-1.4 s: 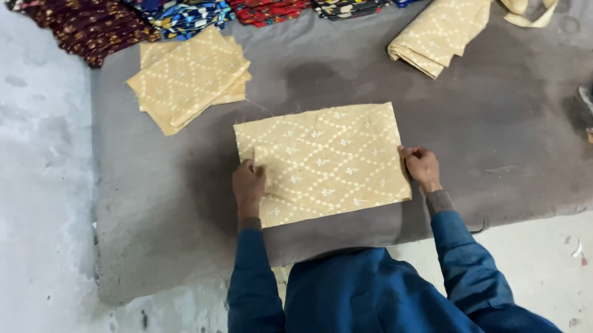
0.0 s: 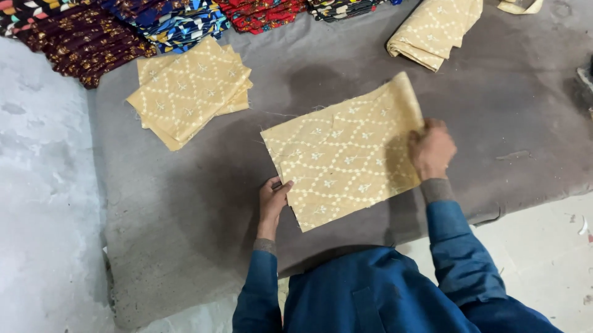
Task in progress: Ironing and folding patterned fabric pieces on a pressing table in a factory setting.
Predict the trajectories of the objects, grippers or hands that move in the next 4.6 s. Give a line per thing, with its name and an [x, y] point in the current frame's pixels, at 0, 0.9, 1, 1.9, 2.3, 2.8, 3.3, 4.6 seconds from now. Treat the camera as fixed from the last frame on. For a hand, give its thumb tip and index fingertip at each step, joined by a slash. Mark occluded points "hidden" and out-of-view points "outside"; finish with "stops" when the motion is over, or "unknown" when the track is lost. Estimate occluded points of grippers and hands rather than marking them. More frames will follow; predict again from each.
beige patterned folded fabric piece: [343, 155] [317, 165] [321, 167] [195, 84] [190, 90] stops
long beige patterned garment panel: [433, 31] [433, 31] [433, 31] [433, 31] [433, 31] [433, 31] [440, 10] [371, 57]
left hand: [292, 182]/[281, 179] [295, 179]/[291, 179] [302, 185]/[293, 181] [172, 60]/[145, 31] [237, 101]/[209, 77] [369, 101]/[354, 92] [430, 40]/[431, 36] [306, 107]/[296, 110]
right hand: [413, 135]/[424, 125] [342, 165]/[353, 166] [346, 166]/[352, 166] [212, 94]/[217, 109] [256, 105]/[254, 122] [420, 128]/[428, 109] [452, 135]/[458, 113] [448, 60]/[448, 61]

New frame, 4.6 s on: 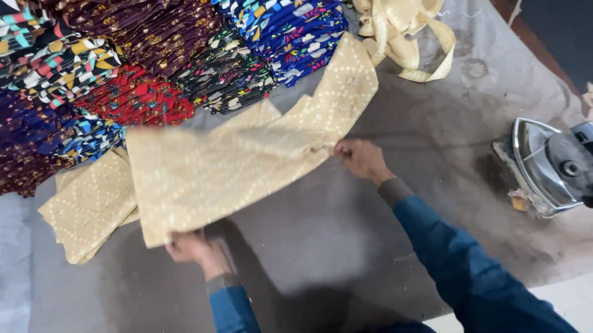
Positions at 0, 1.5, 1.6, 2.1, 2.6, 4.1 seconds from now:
long beige patterned garment panel: [252, 162] [241, 240] [240, 242] [235, 245] [234, 245] [265, 258]
left hand: [171, 234]/[169, 232] [138, 319]/[140, 318] [142, 319]/[147, 332] [131, 325]/[138, 320] [122, 318]/[131, 320] [152, 304]/[142, 321]
right hand: [335, 156]/[337, 155] [380, 173]/[385, 168] [396, 186]/[398, 186] [375, 194]/[382, 204] [374, 186]/[389, 193] [436, 209]/[445, 208]

